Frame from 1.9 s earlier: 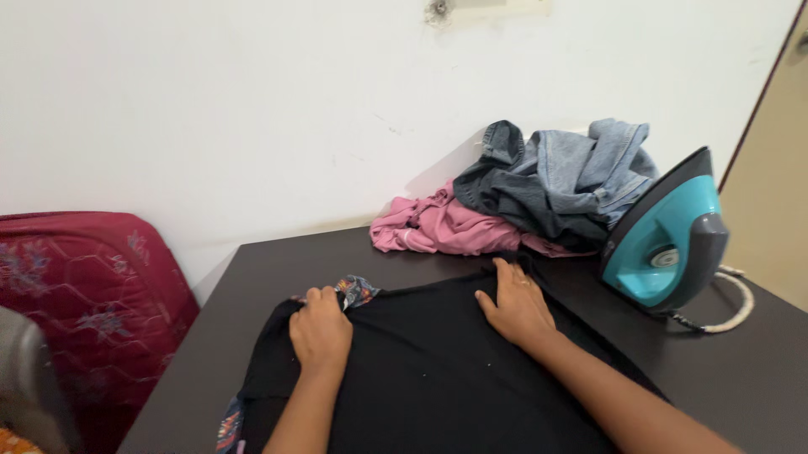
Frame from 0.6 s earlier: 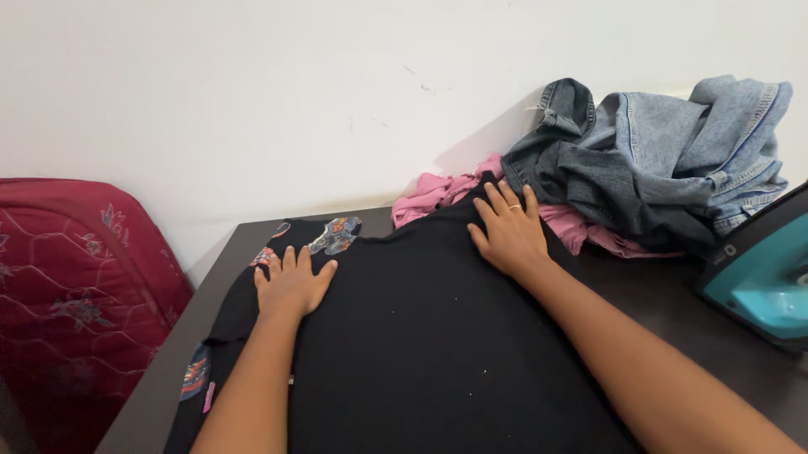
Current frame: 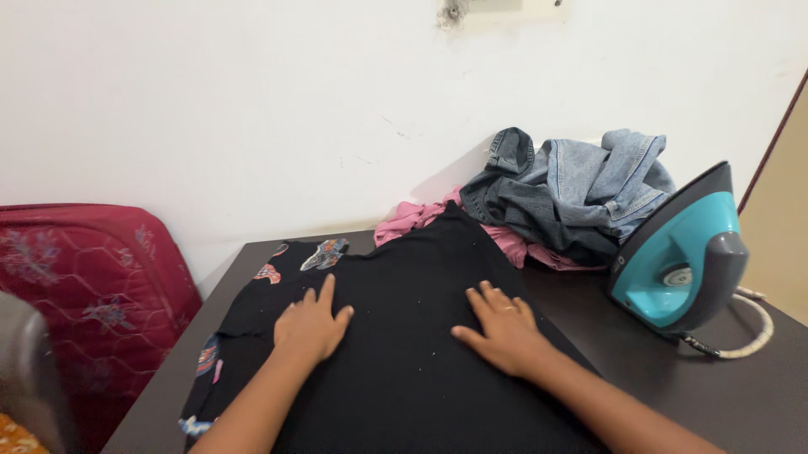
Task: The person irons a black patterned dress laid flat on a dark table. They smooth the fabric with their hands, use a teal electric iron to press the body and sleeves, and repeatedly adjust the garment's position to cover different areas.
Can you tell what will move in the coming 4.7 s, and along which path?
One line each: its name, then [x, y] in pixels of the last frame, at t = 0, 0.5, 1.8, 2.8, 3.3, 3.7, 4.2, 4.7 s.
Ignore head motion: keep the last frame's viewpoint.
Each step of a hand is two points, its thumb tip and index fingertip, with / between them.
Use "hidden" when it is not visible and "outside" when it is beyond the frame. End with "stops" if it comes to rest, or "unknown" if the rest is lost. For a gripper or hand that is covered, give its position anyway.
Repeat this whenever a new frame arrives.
black patterned top: [398, 359] [410, 363] [414, 356] [425, 349] [420, 358] [417, 361] [423, 367] [425, 368]
teal electric iron: [679, 256] [679, 256] [679, 256] [588, 245] [356, 401] [340, 407] [354, 374] [368, 370]
left hand: [347, 309]/[326, 277] [271, 348]/[264, 316] [320, 364]/[316, 333] [234, 345]/[238, 332] [222, 346]/[228, 337] [240, 342]/[241, 338] [260, 391]/[253, 404] [251, 429]/[239, 437]
right hand: [458, 333]/[474, 292] [507, 325]/[516, 290] [580, 376]/[561, 331] [584, 252]/[620, 226] [353, 417]/[339, 351] [322, 425]/[329, 353] [317, 377]/[360, 321] [322, 372]/[365, 319]

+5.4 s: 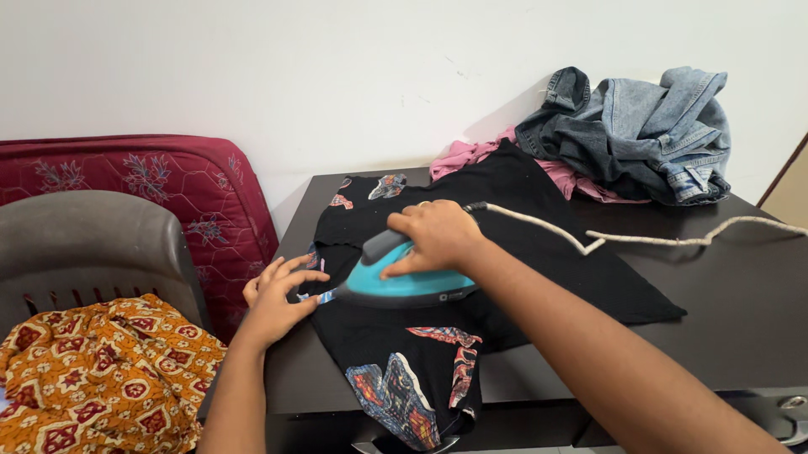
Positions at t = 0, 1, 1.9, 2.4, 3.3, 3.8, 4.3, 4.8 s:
black patterned top: [461, 262] [461, 265] [455, 261] [454, 264] [452, 277] [460, 274] stops
teal electric iron: [407, 269] [399, 297] [402, 274] [410, 279] [456, 242] [463, 242] [448, 229] [446, 233]
left hand: [318, 306]/[323, 283] [316, 304]/[321, 274] [315, 304]/[320, 276] [311, 304]/[318, 276] [309, 307]/[317, 279] [376, 253]/[357, 237] [368, 263]/[351, 245] [367, 263]/[351, 244]
right hand: [384, 277]/[401, 231] [375, 282]/[402, 252] [367, 254]/[400, 234] [394, 262]/[412, 235] [418, 214]/[458, 206] [423, 215]/[460, 199] [413, 207]/[445, 191] [412, 211]/[442, 192]

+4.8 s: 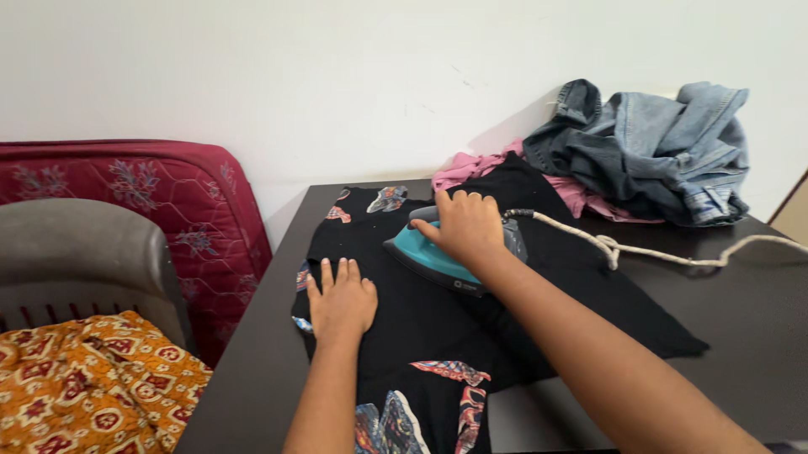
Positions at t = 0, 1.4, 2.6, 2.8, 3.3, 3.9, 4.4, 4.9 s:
black patterned top: [467, 296] [467, 296] [424, 285] [427, 281] [441, 280] [418, 277] [404, 289] [407, 289]
teal electric iron: [452, 251] [615, 249] [624, 193] [631, 184] [634, 187] [643, 185] [635, 188] [629, 181]
left hand: [365, 281]/[348, 259] [419, 276]/[403, 252] [513, 228]/[482, 210] [514, 222]/[482, 206] [421, 238]/[396, 223] [361, 235]/[329, 225] [398, 211]/[376, 212] [478, 193]/[480, 185]
right hand: [415, 226]/[448, 206] [579, 212]/[623, 205] [630, 175]/[659, 186] [650, 174]/[670, 192] [658, 177]/[675, 193] [671, 178]/[683, 193] [667, 181]/[676, 195] [660, 184]/[666, 194]

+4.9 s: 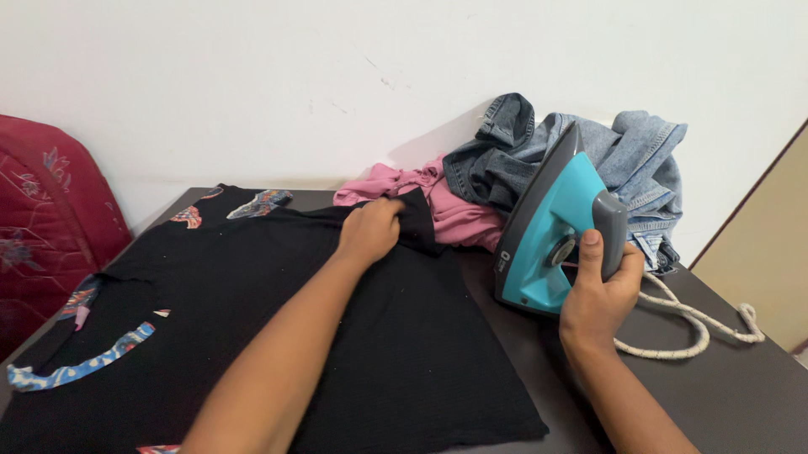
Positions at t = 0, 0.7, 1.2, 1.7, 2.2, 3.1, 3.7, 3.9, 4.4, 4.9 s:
black patterned top: [290, 330] [284, 334] [292, 326] [300, 316] [295, 323] [301, 321] [305, 328] [308, 331] [314, 332] [316, 341]
teal electric iron: [558, 224] [556, 220] [554, 222] [559, 220] [558, 220] [559, 221] [565, 227] [561, 228] [559, 224] [485, 222]
left hand: [395, 216]/[400, 206] [424, 173]/[409, 164] [431, 246]/[426, 228] [490, 314]/[461, 267] [464, 317]/[464, 307] [469, 325]/[468, 300] [519, 354]/[471, 302] [541, 366]/[492, 306] [207, 287]/[213, 275] [203, 314]/[207, 287]
right hand: [592, 234]/[599, 244] [589, 241]/[593, 242] [589, 240]/[594, 243] [590, 236]/[596, 241] [591, 239]/[598, 240] [596, 239]/[602, 240] [594, 240]/[603, 241] [592, 238]/[602, 242] [585, 237]/[581, 253] [494, 215]/[522, 199]

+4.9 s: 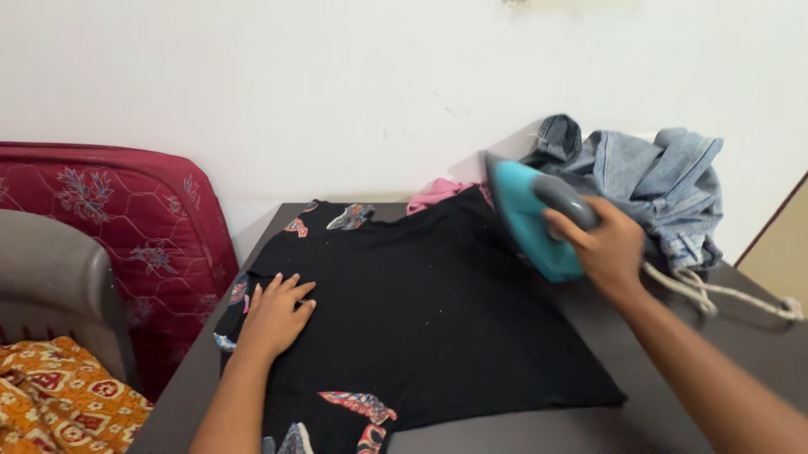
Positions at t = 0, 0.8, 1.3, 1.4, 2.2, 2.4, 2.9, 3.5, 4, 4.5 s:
teal electric iron: [540, 221] [392, 315] [388, 295] [391, 310] [402, 261] [403, 274] [428, 269] [450, 266] [462, 275] [494, 317]
right hand: [548, 214]/[570, 201] [377, 300]/[389, 266] [369, 279]/[392, 250] [381, 294]/[391, 259] [386, 236]/[415, 223] [373, 257]/[410, 239] [392, 246]/[432, 238] [420, 240]/[461, 233] [438, 260]/[467, 238] [479, 298]/[487, 268]

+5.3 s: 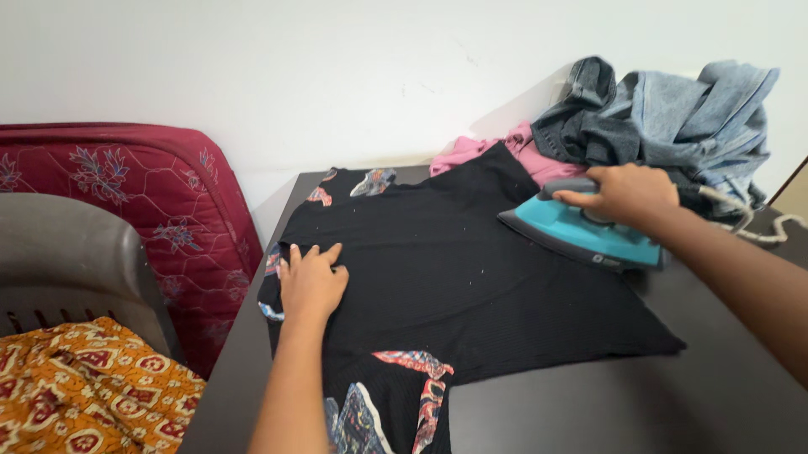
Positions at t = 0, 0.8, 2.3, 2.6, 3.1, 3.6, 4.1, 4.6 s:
teal electric iron: [583, 228] [460, 247] [389, 298] [377, 293] [509, 253] [525, 251] [498, 263] [483, 267]
left hand: [340, 268]/[336, 244] [342, 267]/[341, 245] [287, 316]/[286, 296] [277, 311]/[294, 300] [275, 304]/[291, 294] [274, 308]/[288, 296] [360, 285]/[354, 262] [341, 282]/[338, 257]
right hand: [560, 203]/[593, 190] [430, 233]/[461, 210] [356, 286]/[387, 251] [340, 286]/[377, 247] [463, 225]/[507, 214] [487, 224]/[529, 213] [469, 246]/[502, 220] [463, 250]/[489, 221]

